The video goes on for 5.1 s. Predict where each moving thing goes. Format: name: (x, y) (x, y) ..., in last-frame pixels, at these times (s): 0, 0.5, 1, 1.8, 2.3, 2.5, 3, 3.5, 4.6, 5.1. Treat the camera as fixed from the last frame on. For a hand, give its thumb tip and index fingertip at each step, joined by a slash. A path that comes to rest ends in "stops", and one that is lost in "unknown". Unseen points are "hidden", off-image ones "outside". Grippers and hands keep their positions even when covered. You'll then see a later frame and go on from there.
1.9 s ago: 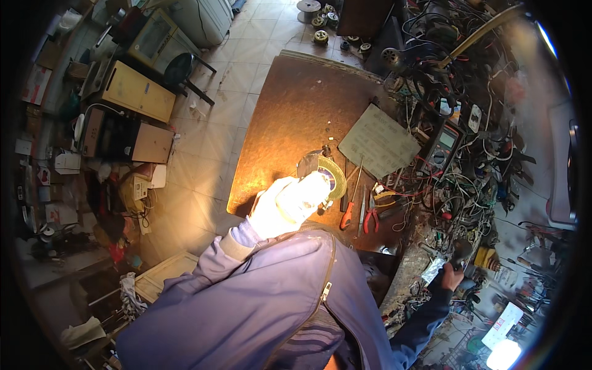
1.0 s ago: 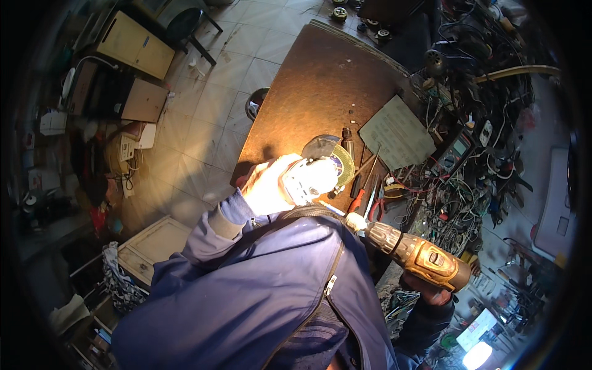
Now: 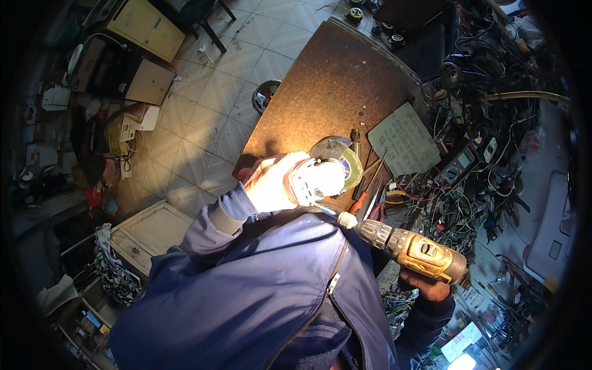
red angle grinder with silver head: (301, 182) (302, 195) (301, 192) (302, 188) (299, 198) (297, 198) (299, 201) (300, 202) (301, 224) (299, 225)
yellow and black cordless drill: (416, 252) (421, 255) (431, 247) (427, 237) (421, 262) (438, 251) (441, 242) (439, 242) (423, 249) (422, 245)
left hand: (307, 196)/(309, 157) (314, 203)/(313, 184) (306, 204)/(313, 172) (309, 205)/(312, 167) (302, 212)/(315, 177) (297, 214)/(312, 178) (299, 216)/(314, 183) (304, 215)/(315, 184) (303, 233)/(313, 210) (303, 233)/(311, 213)
right hand: (399, 283)/(408, 249) (412, 293)/(406, 258) (461, 221)/(420, 232) (433, 252)/(413, 234) (437, 259)/(418, 247) (450, 249)/(425, 243) (465, 221)/(434, 227) (469, 222)/(438, 229) (426, 276)/(413, 246) (451, 239)/(417, 237)

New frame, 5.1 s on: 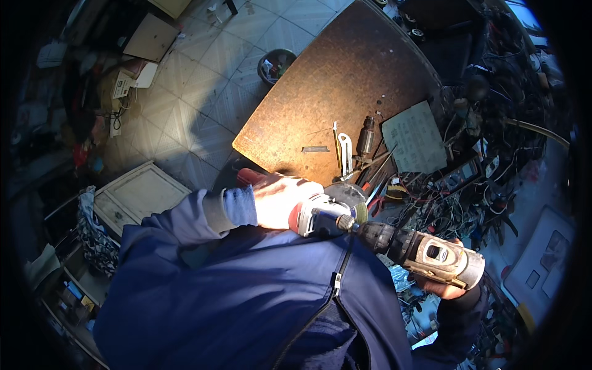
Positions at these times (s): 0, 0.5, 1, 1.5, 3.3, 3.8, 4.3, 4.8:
yellow and black cordless drill: (424, 252) (411, 271) (443, 264) (430, 257) (432, 249) (427, 255) (423, 240) (418, 237)
right hand: (453, 252)/(419, 242) (410, 284)/(412, 260) (430, 282)/(430, 261) (419, 285)/(428, 247) (429, 276)/(423, 246) (427, 279)/(423, 244) (448, 232)/(425, 226) (444, 223)/(423, 223)

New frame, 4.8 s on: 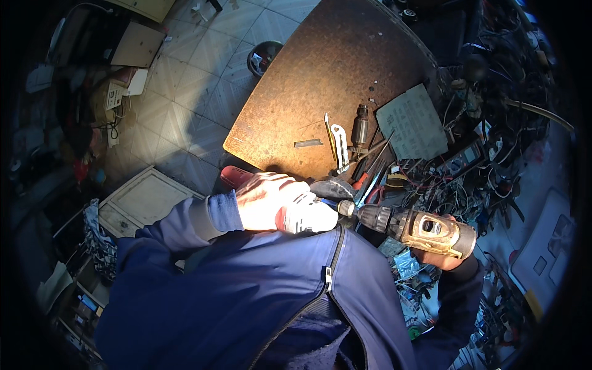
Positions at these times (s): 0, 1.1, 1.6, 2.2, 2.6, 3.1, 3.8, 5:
red angle grinder with silver head: (290, 211) (283, 155) (283, 172) (280, 193) (282, 194) (287, 189) (282, 151) (301, 164)
yellow and black cordless drill: (420, 229) (435, 232) (420, 229) (410, 233) (400, 233) (390, 247) (401, 248) (405, 251)
left hand: (295, 218)/(304, 196) (281, 185)/(299, 154) (279, 199)/(301, 165) (282, 220)/(297, 192) (283, 220)/(299, 191) (280, 213)/(297, 189) (278, 179)/(295, 159) (312, 186)/(320, 144)
right hand: (447, 214)/(425, 215) (450, 262)/(436, 224) (448, 269)/(432, 220) (414, 272)/(409, 233) (403, 268)/(398, 235) (404, 269)/(403, 251) (394, 254)/(403, 257) (341, 174)/(334, 168)

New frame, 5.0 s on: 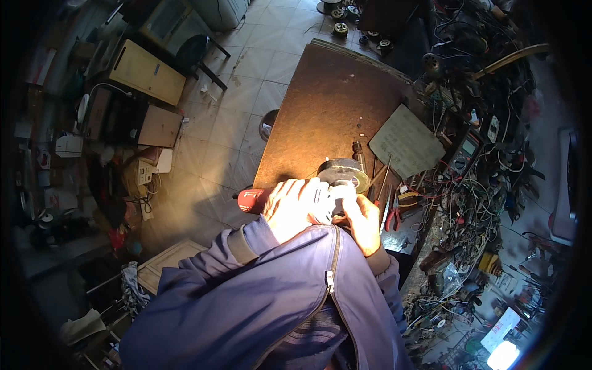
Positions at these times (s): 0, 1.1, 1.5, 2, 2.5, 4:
red angle grinder with silver head: (307, 200) (274, 199) (279, 192) (291, 230) (291, 237) (293, 242)
long orange-handled screwdriver: (378, 196) (377, 202) (375, 203) (407, 246) (395, 251) (400, 246)
left hand: (320, 216)/(317, 179) (280, 215)/(273, 195) (280, 213)/(280, 188) (291, 244)/(296, 221) (296, 251)/(298, 230) (293, 256)/(301, 227)
right hand: (341, 200)/(337, 198) (357, 221)/(362, 221) (364, 214)/(376, 214) (411, 257)/(415, 246) (401, 258)/(413, 248) (402, 253)/(412, 238)

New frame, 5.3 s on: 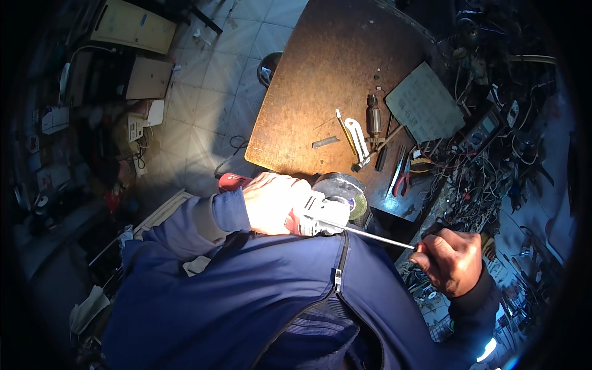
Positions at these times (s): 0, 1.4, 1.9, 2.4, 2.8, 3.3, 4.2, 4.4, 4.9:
red angle grinder with silver head: (303, 209) (304, 210) (304, 210) (302, 212) (297, 211) (284, 180) (277, 173) (278, 178) (282, 187)
long orange-handled screwdriver: (412, 248) (405, 250) (407, 249) (402, 253) (399, 251) (428, 233) (398, 233) stops
left hand: (302, 218)/(303, 196) (302, 220)/(303, 198) (300, 225)/(301, 198) (301, 221)/(298, 200) (296, 220)/(297, 202) (280, 212)/(295, 172) (269, 210)/(295, 179) (271, 215)/(294, 184) (274, 220)/(294, 186)
right hand: (412, 253)/(431, 250) (405, 256)/(422, 253) (415, 249)/(425, 241) (408, 258)/(421, 248) (401, 263)/(415, 256) (425, 243)/(441, 234) (397, 244)/(410, 234) (399, 243)/(411, 232) (403, 244)/(413, 237)

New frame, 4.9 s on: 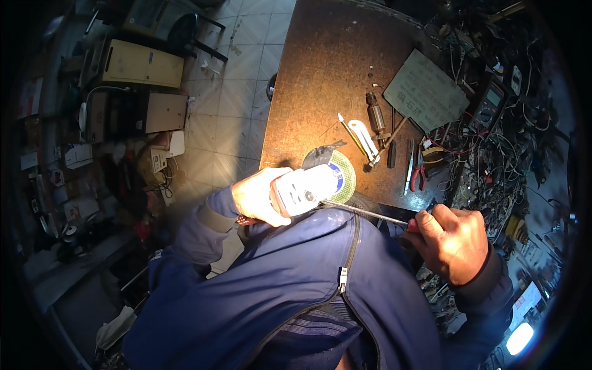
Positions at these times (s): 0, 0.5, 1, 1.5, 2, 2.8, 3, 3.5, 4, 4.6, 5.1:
red angle grinder with silver head: (290, 193) (294, 196) (297, 203) (279, 173) (268, 128) (308, 152) (305, 155) (300, 161) (298, 169) (293, 171) (292, 170)
long orange-handled screwdriver: (405, 224) (405, 211) (400, 214) (445, 181) (456, 168) stops
left hand: (286, 225)/(302, 191) (290, 224)/(303, 196) (289, 227)/(298, 199) (279, 208)/(296, 174) (237, 103)/(283, 117) (290, 178)/(327, 147) (269, 182)/(325, 162) (265, 182)/(319, 166) (262, 173)/(326, 148) (269, 177)/(311, 170) (270, 177)/(308, 175)
right hand: (414, 234)/(423, 225) (423, 219)/(430, 214) (415, 218)/(421, 210) (447, 188)/(457, 184) (450, 177)/(454, 177) (395, 156)/(402, 137) (376, 172)/(373, 104) (335, 189)/(361, 109) (361, 139)/(346, 126) (343, 152)/(338, 137) (328, 170)/(335, 141)

